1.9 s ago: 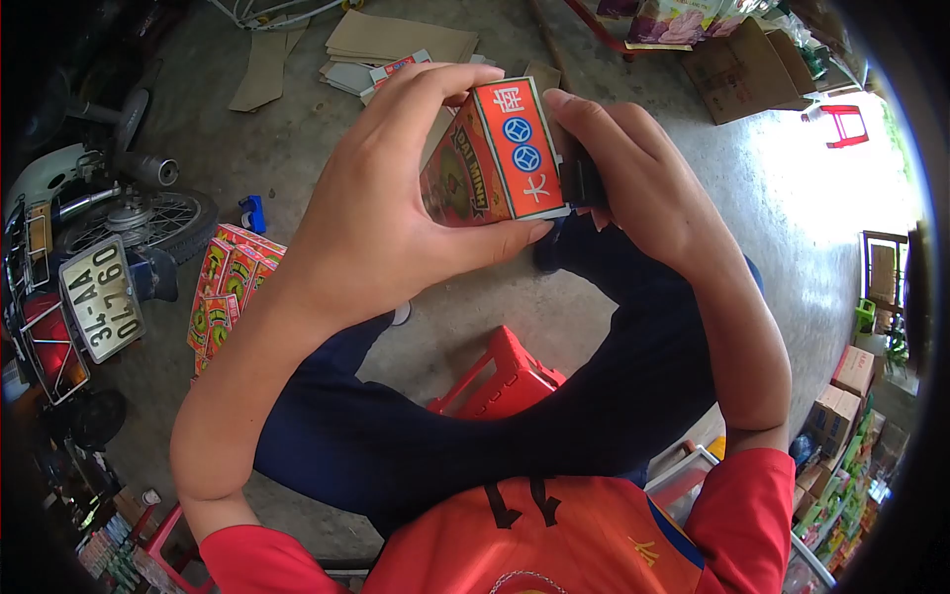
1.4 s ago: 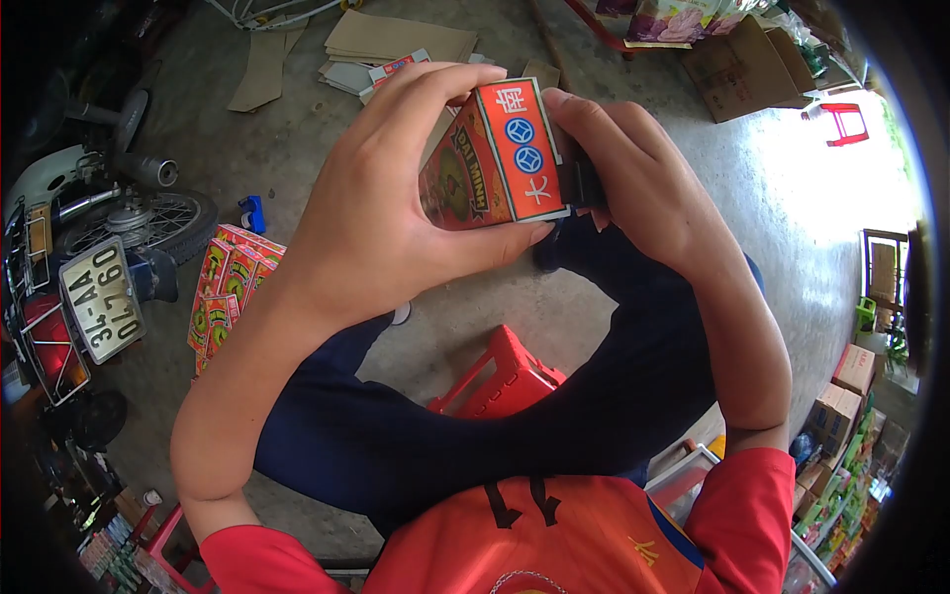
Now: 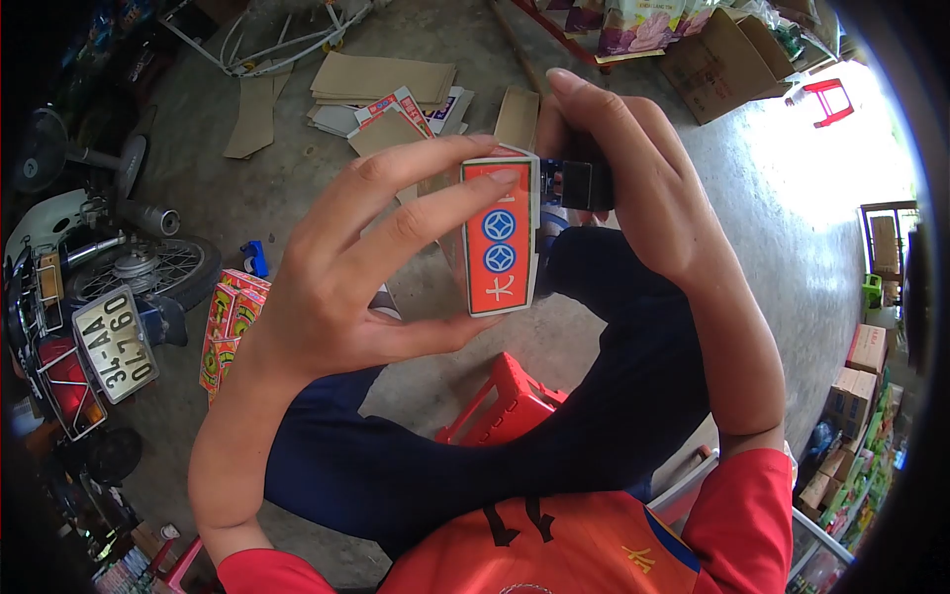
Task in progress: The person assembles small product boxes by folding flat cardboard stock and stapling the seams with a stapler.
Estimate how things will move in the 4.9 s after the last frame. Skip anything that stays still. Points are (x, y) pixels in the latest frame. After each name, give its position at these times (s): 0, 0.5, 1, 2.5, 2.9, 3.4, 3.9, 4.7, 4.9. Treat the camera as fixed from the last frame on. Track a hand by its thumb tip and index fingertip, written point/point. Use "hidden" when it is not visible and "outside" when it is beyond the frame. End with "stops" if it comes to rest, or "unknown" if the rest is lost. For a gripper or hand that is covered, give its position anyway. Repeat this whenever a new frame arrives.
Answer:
red printed box lid: (478, 232) (479, 239) (464, 234) (440, 201) (397, 155) (465, 123) (338, 167) (398, 252) (405, 246)
blue and black stapler: (579, 184) (570, 197) (571, 200) (558, 152) (581, 116) (574, 179) (490, 215) (569, 172) (542, 238)
left hand: (462, 302)/(493, 184) (463, 305)/(500, 191) (464, 315)/(509, 203) (441, 270)/(430, 143) (412, 243)/(356, 83) (519, 327)/(593, 342) (175, 106)/(275, 67) (261, 119)/(420, 109) (284, 132)/(441, 119)
right hand: (571, 72)/(554, 170) (554, 90)/(539, 156) (561, 79)/(538, 176) (569, 49)/(511, 148) (509, 120)/(504, 112) (509, 66)/(475, 150) (434, 293)/(452, 172) (502, 165)/(479, 21) (499, 212)/(427, 91)

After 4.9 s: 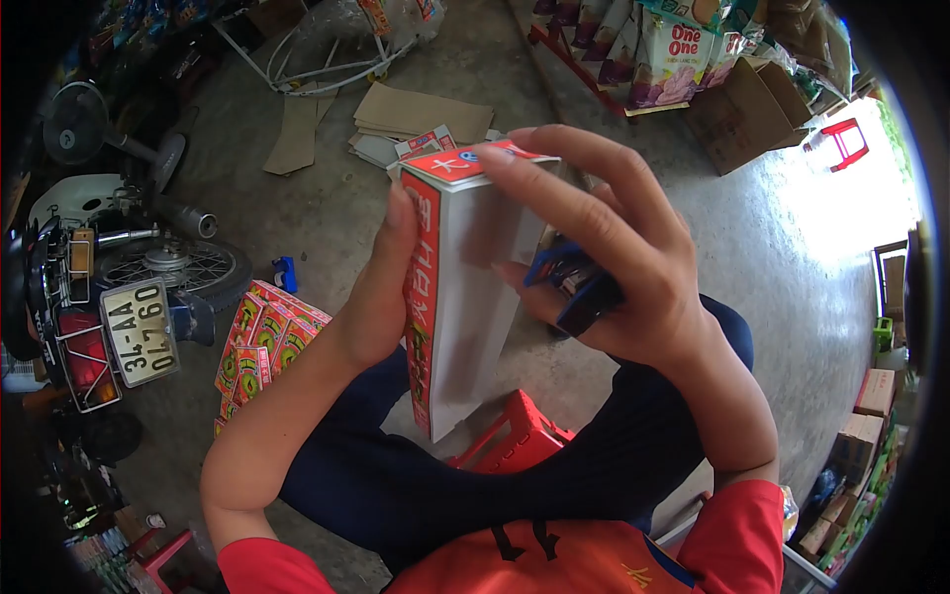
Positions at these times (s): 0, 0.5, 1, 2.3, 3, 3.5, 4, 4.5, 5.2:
red printed box lid: (465, 282) (448, 190) (397, 193) (438, 225) (438, 225) (438, 225) (440, 225) (406, 103) (440, 151)
blue and black stapler: (576, 285) (600, 229) (567, 185) (549, 213) (481, 220) (499, 225) (490, 222) (485, 121) (531, 150)
plain cardboard box tray: (522, 187) (522, 187) (522, 187) (522, 187) (392, 143) (447, 177) (434, 194) (421, 258) (487, 173)
left hand: (376, 174)/(497, 176) (459, 270)/(421, 127) (419, 242)/(410, 136) (430, 229)/(422, 225) (425, 182)/(429, 185) (448, 214)/(448, 215) (436, 247)/(426, 253) (411, 170)/(390, 135) (469, 224)/(447, 171)
right hand: (541, 261)/(501, 163) (536, 241)/(533, 143) (518, 208)/(518, 190) (528, 212)/(552, 205) (460, 210)/(468, 202) (489, 192)/(488, 190) (463, 220)/(479, 207) (440, 129)/(477, 106) (480, 80)/(502, 73)

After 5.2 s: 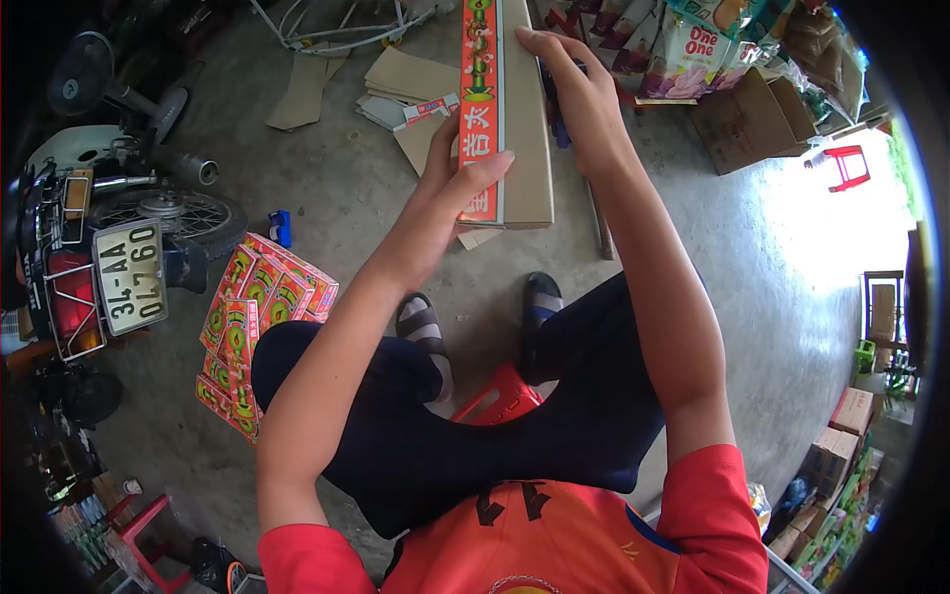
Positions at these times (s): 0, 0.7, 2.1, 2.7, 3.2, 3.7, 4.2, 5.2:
red printed box lid: (479, 97) (373, 105) (386, 119) (347, 88) (354, 84) (162, 145) (269, 418) (269, 356)
blue and black stapler: (558, 111) (527, 151) (517, 192) (511, 171) (513, 158) (444, 236) (260, 350) (471, 252)
plain cardboard box tray: (525, 119) (431, 95) (439, 107) (411, 79) (417, 70) (241, 88) hidden hidden
left hand: (505, 162)/(477, 121) (365, 108)/(436, 92) (347, 120)/(444, 104) (310, 109)/(391, 79) (376, 105)/(400, 99) (304, 176)/(282, 101) (271, 398)/(277, 389) (268, 288)/(291, 275)
right hand: (524, 40)/(536, 41) (466, 155)/(442, 91) (478, 207)/(422, 148) (447, 126)/(454, 151) (450, 133)/(463, 136) (412, 221)/(371, 158) (257, 359)/(211, 338) (423, 229)/(428, 230)

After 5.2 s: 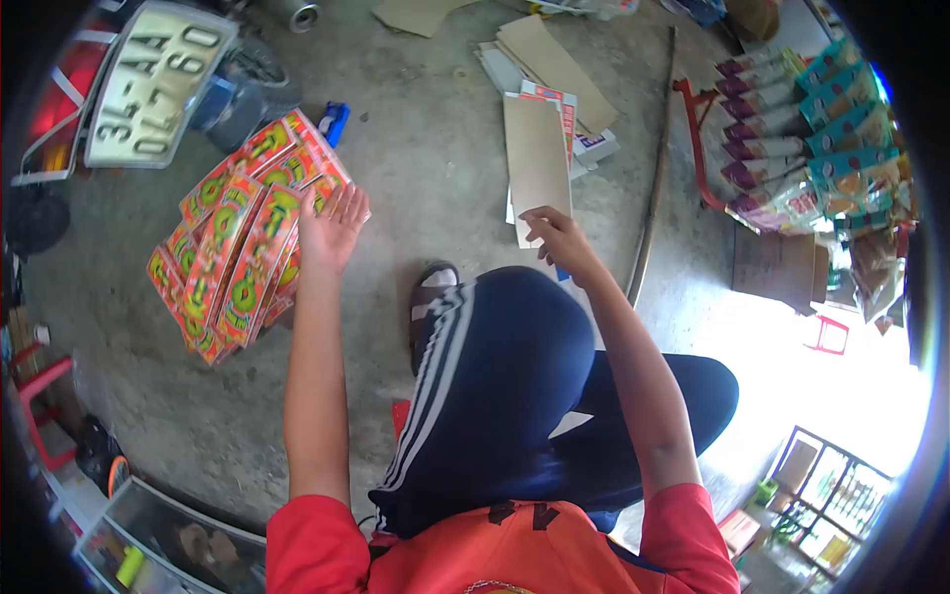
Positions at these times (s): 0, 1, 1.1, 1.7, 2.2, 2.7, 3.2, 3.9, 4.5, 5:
blue and black stapler: (561, 267) (573, 242) (574, 238) (561, 231) (555, 228) hidden hidden (773, 316) (781, 273) (732, 297)
flat plain cardboard blank: (537, 166) (559, 166) (565, 165) (559, 160) (555, 159) (553, 160) (583, 143) (712, 224) (717, 321) (716, 312)
left hand: (308, 187)/(340, 185) (530, 223)/(524, 234) (531, 220)/(525, 231) (532, 220)/(527, 230) (530, 222)/(525, 231) (533, 222)/(527, 231) (529, 162)/(508, 181) (694, 178)/(670, 168) (715, 253)/(699, 228) (727, 217)/(725, 176)
right hand: (528, 219)/(524, 221) (555, 235)/(577, 223) (551, 232)/(571, 214) (541, 238)/(550, 223) (536, 241)/(545, 224) (542, 236)/(548, 228) (595, 182)/(598, 181) (764, 284)/(792, 250) (767, 245)/(783, 223) (731, 263)/(743, 214)

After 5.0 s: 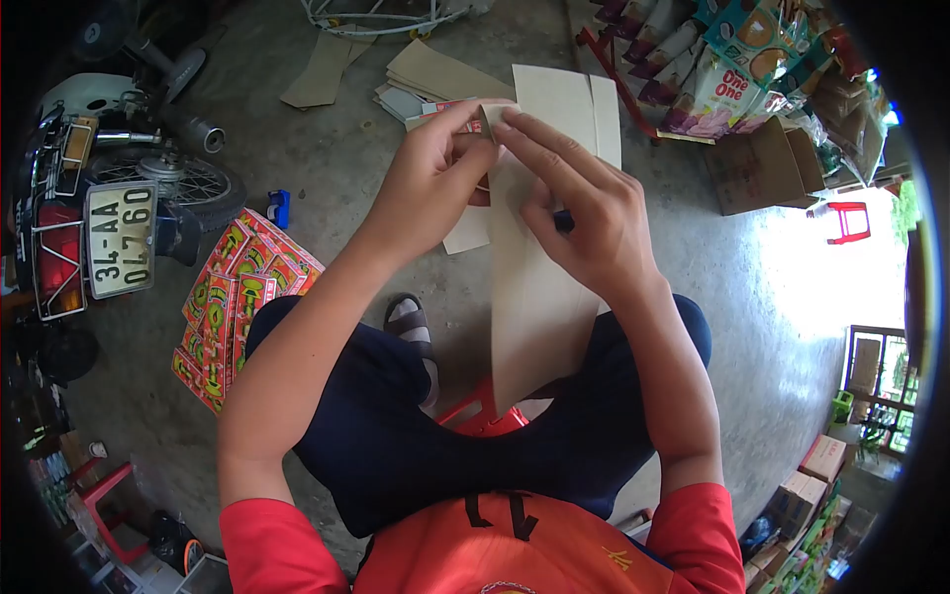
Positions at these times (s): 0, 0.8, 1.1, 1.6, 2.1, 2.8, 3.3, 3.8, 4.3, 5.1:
blue and black stapler: (563, 220) (678, 167) (671, 162) (642, 200) (632, 187) (629, 181) (592, 188) (525, 226) (548, 239) (615, 180)
flat plain cardboard blank: (546, 245) (529, 215) (539, 224) (521, 249) (504, 232) (495, 221) (504, 234) (491, 239) (494, 231) (475, 169)
left hand: (504, 143)/(509, 103) (514, 160)/(526, 144) (522, 148)/(530, 141) (469, 100)/(498, 99) (520, 153)/(517, 152) (504, 145)/(495, 144) (495, 113)/(510, 147) (431, 69)/(477, 92) (464, 91)/(476, 86) (364, 51)/(401, 60)
right hand: (553, 185)/(506, 130) (645, 131)/(637, 106) (632, 139)/(626, 111) (618, 170)/(582, 121) (609, 159)/(590, 86) (604, 154)/(613, 80) (564, 161)/(569, 100) (521, 195)/(489, 124) (536, 213)/(495, 126) (552, 171)/(560, 137)

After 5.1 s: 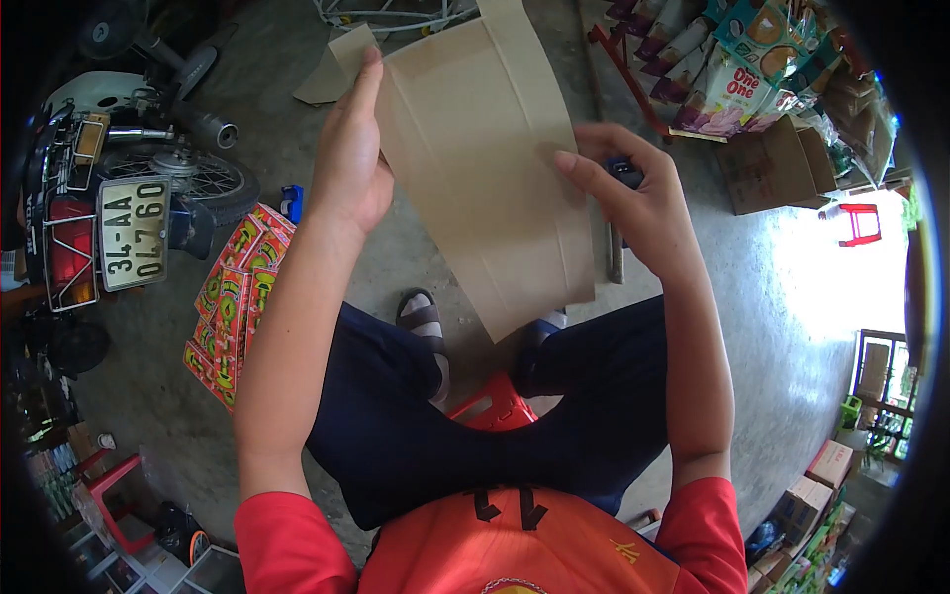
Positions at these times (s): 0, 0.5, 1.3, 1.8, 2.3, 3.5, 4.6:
blue and black stapler: (625, 175) (662, 192) (525, 274) (520, 264) (517, 259) (572, 215) (591, 209)
flat plain cardboard blank: (487, 163) (548, 180) (460, 69) (490, 85) (526, 94) (462, 95) (487, 74)
left hand: (376, 48)/(413, 57) (519, 139)/(529, 148) (427, 73)/(456, 74) (466, 93)/(491, 106) (469, 89)/(500, 130) (446, 92)/(469, 95) (499, 108)/(521, 103)
right hand: (563, 166)/(571, 133) (650, 112)/(659, 83) (505, 247)/(467, 167) (500, 242)/(472, 152) (500, 239)/(475, 146) (558, 184)/(564, 85) (561, 171)/(566, 90)

